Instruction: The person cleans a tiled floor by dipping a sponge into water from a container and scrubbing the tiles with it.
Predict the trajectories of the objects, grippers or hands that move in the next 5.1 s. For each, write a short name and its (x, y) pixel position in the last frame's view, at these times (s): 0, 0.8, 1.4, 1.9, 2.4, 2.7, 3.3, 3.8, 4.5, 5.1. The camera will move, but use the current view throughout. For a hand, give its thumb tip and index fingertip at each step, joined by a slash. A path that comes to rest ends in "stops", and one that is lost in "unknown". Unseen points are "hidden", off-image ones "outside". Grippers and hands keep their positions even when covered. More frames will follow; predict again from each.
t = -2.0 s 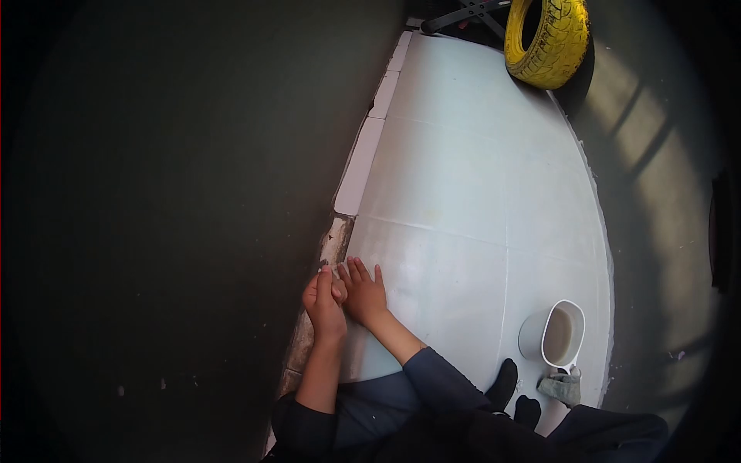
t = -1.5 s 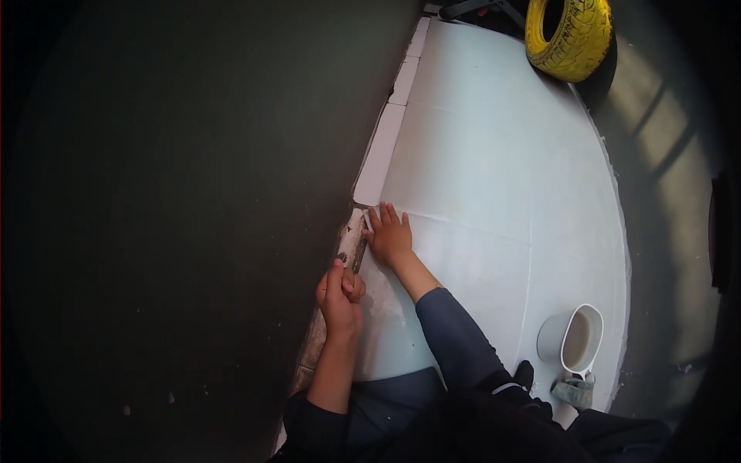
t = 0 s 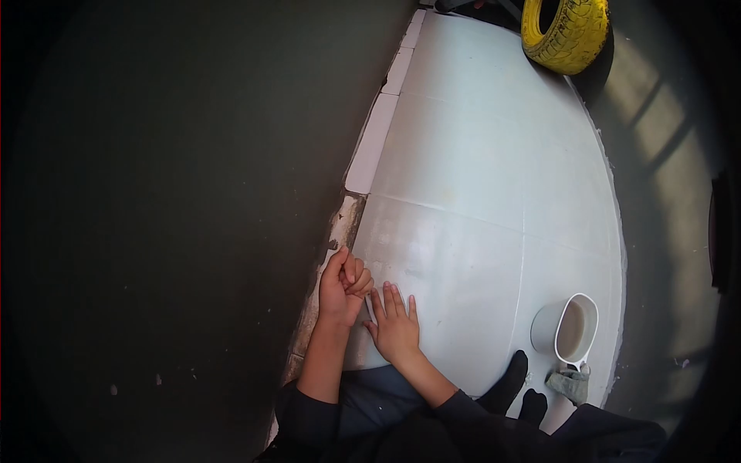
small white sponge: (381, 307) (413, 297) (417, 278) (419, 262) (421, 274) (419, 244) (436, 321) (441, 287) (446, 244) (458, 321)
left hand: (342, 243)/(344, 276) (389, 260)/(387, 288) (411, 268)/(407, 302) unknown
right hand: (365, 316)/(375, 285) (395, 302)/(407, 271) unknown

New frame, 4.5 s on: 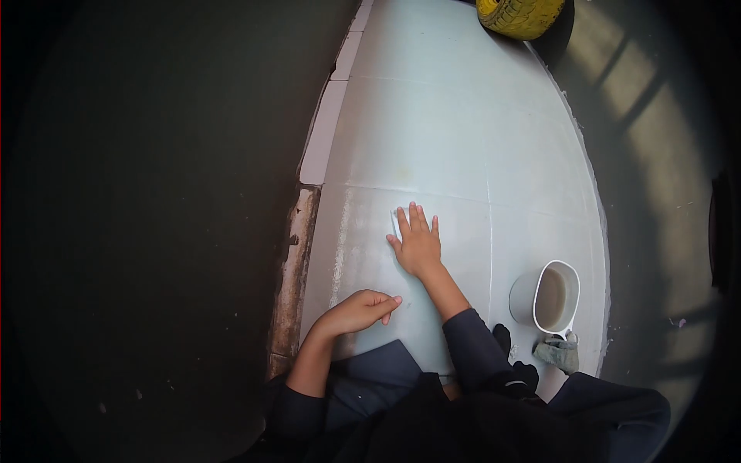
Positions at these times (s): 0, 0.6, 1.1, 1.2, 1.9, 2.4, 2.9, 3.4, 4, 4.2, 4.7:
small white sponge: (405, 225) (427, 302) (426, 218) (431, 243) (440, 214) (455, 309) (467, 213) (471, 294) (477, 275) (479, 269) (477, 218)
left hand: (400, 296)/(380, 320) (401, 307)/(380, 326) (427, 331)/(401, 345) (421, 327)/(396, 342) (448, 353)/(420, 362) (441, 349)/(415, 361) (442, 343)/(415, 356) (475, 348)/(451, 360) (453, 326)/(428, 339) (455, 328)/(428, 341) (454, 332)/(426, 341)
right hand: (389, 233)/(401, 205) (410, 312)/(427, 281) (410, 225)/(425, 202) (414, 251)/(431, 224) (426, 221)/(439, 198) (437, 315)/(455, 285) (453, 217)/(466, 197) (454, 301)/(473, 274) unknown

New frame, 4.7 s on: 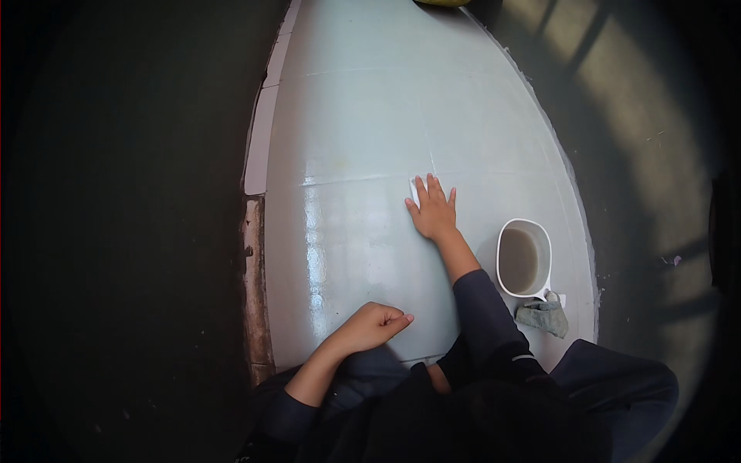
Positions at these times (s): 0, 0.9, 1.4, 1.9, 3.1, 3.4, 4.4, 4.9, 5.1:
small white sponge: (423, 192) (429, 221) (422, 248) (404, 216) (338, 229) (325, 298) (277, 298) (266, 261) (273, 309)
left hand: (411, 314)/(384, 328) (411, 319)/(382, 330) (396, 321)/(368, 333) (393, 327)/(372, 339) (378, 312)/(364, 322) (370, 295)/(361, 306) (330, 270)/(328, 290) (332, 271)/(328, 290) (336, 270)/(330, 289)
right hand: (409, 199)/(420, 176) (414, 229)/(425, 203) (401, 266)/(417, 230) (382, 233)/(400, 199) (325, 244)/(327, 211) (321, 321)/(310, 288) (274, 321)/(259, 292) (262, 281)/(251, 254) (273, 325)/(255, 299)

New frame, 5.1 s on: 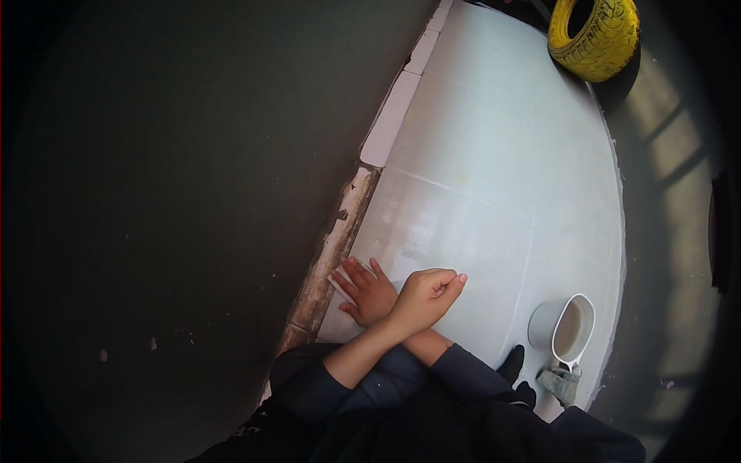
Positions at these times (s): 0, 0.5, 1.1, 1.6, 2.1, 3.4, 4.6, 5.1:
small white sponge: (351, 281) (369, 222) (363, 236) (369, 210) (375, 185) (381, 209) (404, 292) (440, 198)
left hand: (463, 275)/(444, 289) (463, 277)/(444, 293) (462, 282)/(443, 297) (463, 280)/(441, 293) (453, 272)/(438, 291) (457, 280)/(439, 299) (467, 307)/(443, 317) (459, 306)/(435, 316)
right hand: (343, 297)/(337, 264) (358, 234)/(359, 205) (355, 245)/(352, 219) unknown

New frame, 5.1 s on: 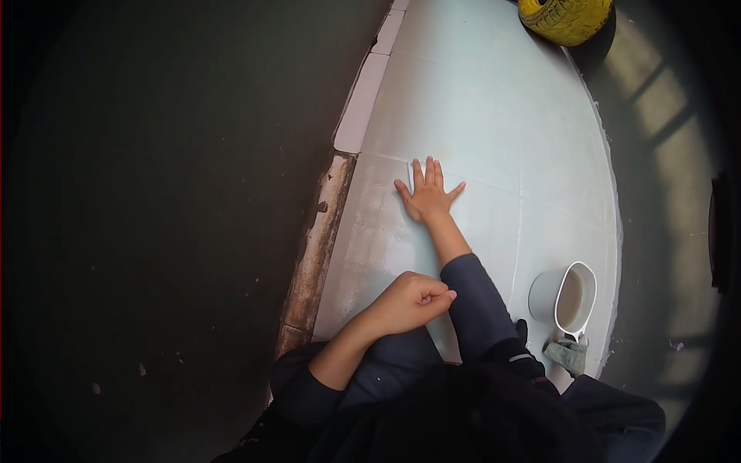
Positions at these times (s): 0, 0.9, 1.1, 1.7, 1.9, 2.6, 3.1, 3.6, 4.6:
small white sponge: (420, 177) (457, 195) (462, 205) (480, 243) (485, 245) (501, 251) (507, 246) (509, 218) (407, 158)
left hand: (451, 290)/(427, 303) (436, 277)/(418, 300) (439, 281)/(417, 301) (453, 303)/(424, 311) (453, 299)/(425, 309) (456, 306)/(428, 315) (455, 305)/(427, 315) (458, 309)/(431, 317) (428, 334)/(408, 334)
right hand: (395, 184)/(417, 161) (437, 197)/(454, 174) unknown

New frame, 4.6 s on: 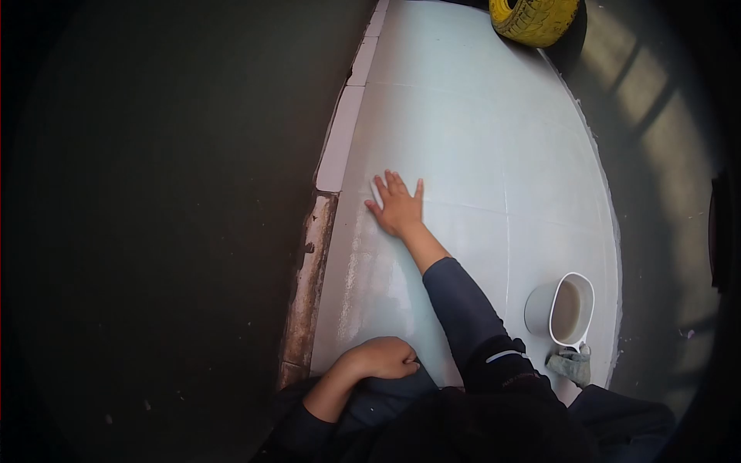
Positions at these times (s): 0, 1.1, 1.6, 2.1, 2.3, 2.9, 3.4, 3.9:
small white sponge: (386, 192) (358, 198) (499, 250) (429, 355) (411, 359) (344, 411) (232, 393) (382, 445)
left hand: (417, 364)/(398, 365) (417, 364)/(406, 361) (420, 352)/(402, 358) (334, 430)/(335, 419) outside/(306, 453) outside/(307, 454) outside/(309, 451) (329, 461)/(313, 449)
right hand: (370, 198)/(381, 173) (347, 204)/(356, 179) (483, 252)/(498, 231) (430, 361)/(429, 341) (410, 370)/(407, 343) (315, 418)/(300, 367) (216, 397)/(230, 379) (361, 451)/(351, 421)

